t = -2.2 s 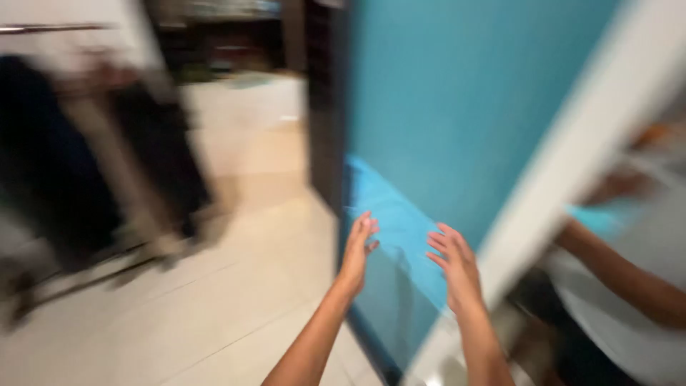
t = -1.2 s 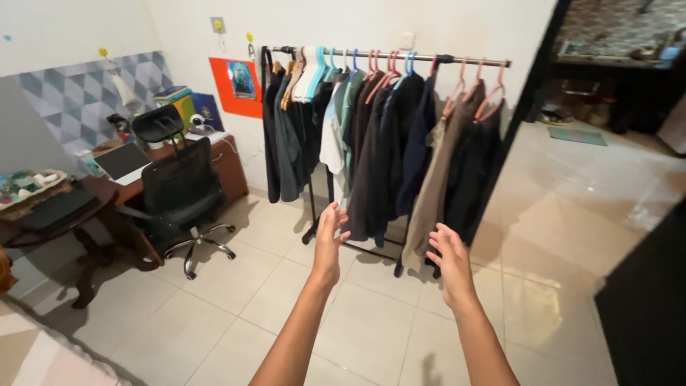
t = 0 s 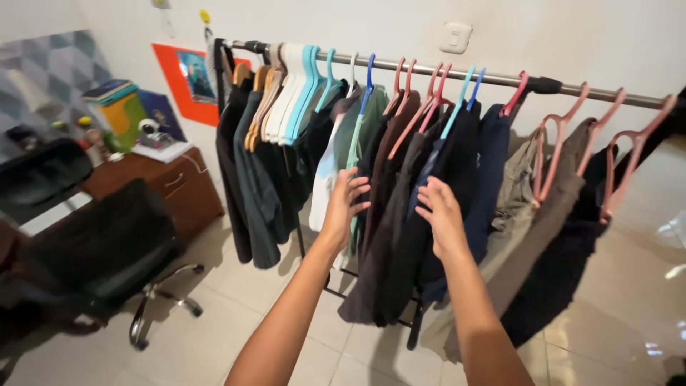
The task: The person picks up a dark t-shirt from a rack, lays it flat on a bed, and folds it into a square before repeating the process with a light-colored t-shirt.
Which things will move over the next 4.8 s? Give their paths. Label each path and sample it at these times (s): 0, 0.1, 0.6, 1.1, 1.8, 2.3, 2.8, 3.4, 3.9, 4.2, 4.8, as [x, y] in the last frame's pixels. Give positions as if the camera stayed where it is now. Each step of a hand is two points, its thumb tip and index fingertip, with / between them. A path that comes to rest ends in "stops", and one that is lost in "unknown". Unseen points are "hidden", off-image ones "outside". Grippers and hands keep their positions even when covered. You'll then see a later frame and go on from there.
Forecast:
dark t-shirt with yellow print: [370, 177] [370, 177] [380, 170] [396, 180] [378, 197] [369, 184] [361, 196] [361, 193] [371, 188] [380, 212] [380, 253]
pink plastic hanger: [394, 94] [394, 94] [394, 94] [433, 100] [419, 104] [406, 101] [404, 121] [406, 129] [393, 119] [390, 111] [399, 133]
left hand: [342, 175]/[357, 170] [358, 169]/[362, 163] [400, 200]/[401, 186] [421, 203]/[423, 192] [393, 139]/[401, 133] [387, 124]/[388, 139] [384, 142]/[382, 156] [376, 122]/[379, 138] [352, 116]/[364, 110] [347, 109]/[358, 98] [354, 159]/[356, 150]
right hand: [433, 187]/[428, 180] [431, 181]/[427, 174] [394, 164]/[393, 151] [429, 134]/[433, 126] [388, 153]/[397, 114] [370, 146]/[384, 127] [363, 163]/[369, 159] [365, 206]/[372, 202] [383, 187]/[392, 188] [390, 183]/[398, 184] [387, 220]/[393, 221]

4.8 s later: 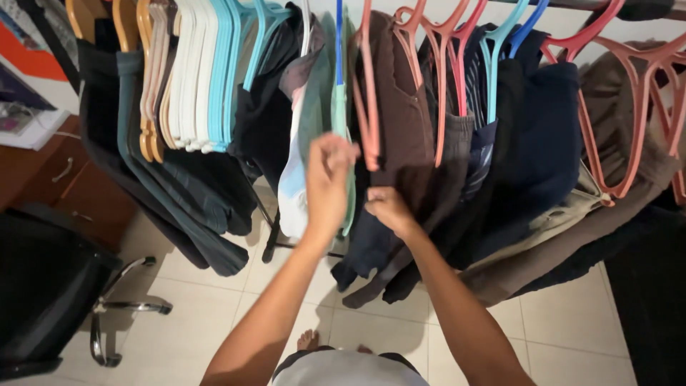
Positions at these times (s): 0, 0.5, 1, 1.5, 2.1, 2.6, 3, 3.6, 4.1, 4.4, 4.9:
dark t-shirt with yellow print: [367, 244] [389, 242] [259, 256] [131, 333] outside outside outside hidden hidden hidden hidden
left hand: [342, 155]/[340, 141] [360, 213]/[356, 197] [222, 266]/[211, 269] [129, 330]/[135, 326] outside outside outside unknown
right hand: [368, 206]/[376, 207] [420, 174]/[424, 156] [265, 181]/[269, 170] outside/[10, 237] outside outside outside unknown

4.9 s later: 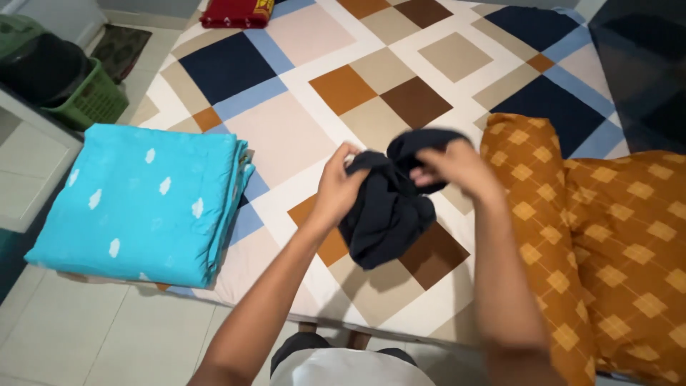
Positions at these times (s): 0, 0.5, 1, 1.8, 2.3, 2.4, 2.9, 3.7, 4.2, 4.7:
dark t-shirt with yellow print: [391, 198] [341, 198] [336, 181] [350, 174] [323, 168] [331, 158] [357, 184] [366, 188] [365, 191] [361, 196]
left hand: [369, 169]/[365, 161] [375, 166]/[373, 146] [312, 191]/[329, 142] [298, 155]/[291, 161] [235, 90]/[274, 87] [237, 80]/[271, 74] [292, 75]/[275, 64] [333, 111]/[336, 113] [336, 163]/[340, 157] [319, 136]/[324, 135]
right hand: [421, 154]/[416, 158] [361, 178]/[360, 169] [370, 125]/[363, 112] [366, 136]/[353, 128] [355, 162]/[343, 159] [366, 152]/[353, 147] [377, 132]/[362, 124] [422, 166]/[403, 175] [384, 169]/[380, 164] [365, 189]/[367, 188]

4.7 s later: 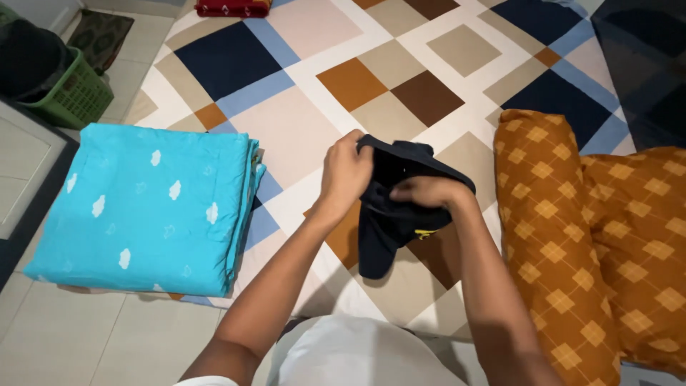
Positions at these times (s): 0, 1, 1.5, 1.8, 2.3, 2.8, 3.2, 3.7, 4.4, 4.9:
dark t-shirt with yellow print: [402, 204] [433, 158] [387, 142] [383, 174] [349, 178] [388, 113] [395, 149] [393, 126] [361, 195] [386, 198]
left hand: [366, 145]/[369, 143] [371, 135]/[374, 146] [406, 203]/[404, 186] [375, 167]/[381, 160] [305, 108]/[314, 115] outside [332, 192]/[332, 194] [301, 93]/[282, 82] [355, 116]/[363, 113] [299, 181]/[303, 175]
right hand: [399, 193]/[397, 191] [434, 116]/[431, 100] [423, 143]/[410, 124] [405, 132]/[406, 125] [410, 176]/[412, 190] [524, 70]/[525, 65] [439, 210]/[441, 203] [469, 122]/[465, 119] [372, 216]/[375, 214] [462, 186]/[460, 185]

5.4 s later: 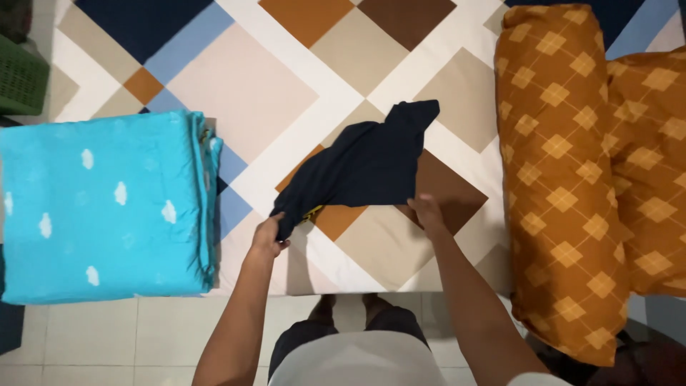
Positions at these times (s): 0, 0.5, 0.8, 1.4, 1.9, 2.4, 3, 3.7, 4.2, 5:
dark t-shirt with yellow print: [359, 169] [347, 159] [347, 145] [304, 127] [323, 179] [311, 155] [348, 157] [330, 121] [387, 118] [314, 57]
left hand: [282, 213]/[284, 218] [254, 190]/[255, 175] [220, 149]/[223, 135] [208, 185]/[218, 178] [266, 222]/[259, 241] [221, 193]/[221, 198] [262, 214]/[274, 227] [26, 28]/[34, 11] [161, 118]/[196, 121] outside
right hand: [407, 198]/[416, 194] [418, 143]/[422, 141] [516, 57]/[508, 52] [484, 135]/[485, 133] [436, 205]/[443, 202] [444, 164]/[451, 156] [525, 117]/[523, 104] [656, 23]/[663, 39] outside outside

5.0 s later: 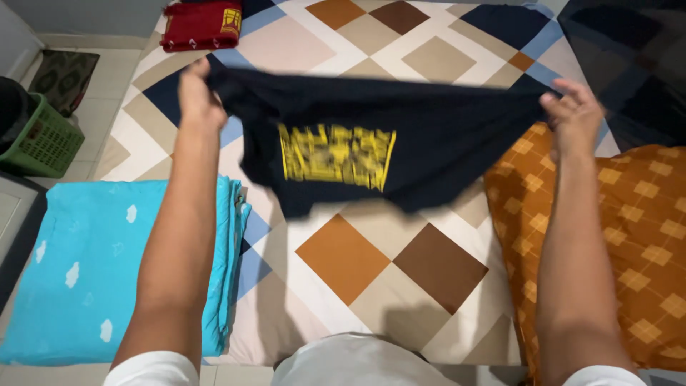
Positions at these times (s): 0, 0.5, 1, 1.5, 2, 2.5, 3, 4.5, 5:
dark t-shirt with yellow print: [370, 139] [366, 159] [366, 222] [381, 221] [396, 222] [409, 227] [388, 227] [375, 215] [375, 214]
left hand: [203, 60]/[209, 51] [232, 196]/[238, 196] [296, 266]/[294, 258] [426, 199]/[438, 190] [437, 174]/[437, 171] [462, 179]/[473, 176] [324, 247]/[307, 240] [285, 263]/[281, 264] [278, 262]/[273, 263]
right hand: [542, 101]/[553, 86] [502, 219]/[502, 211] [458, 288]/[467, 277] [454, 287]/[463, 287] [465, 291]/[469, 295] [493, 301]/[500, 300] [477, 296]/[481, 298] [467, 259]/[472, 256] [470, 257]/[472, 253]

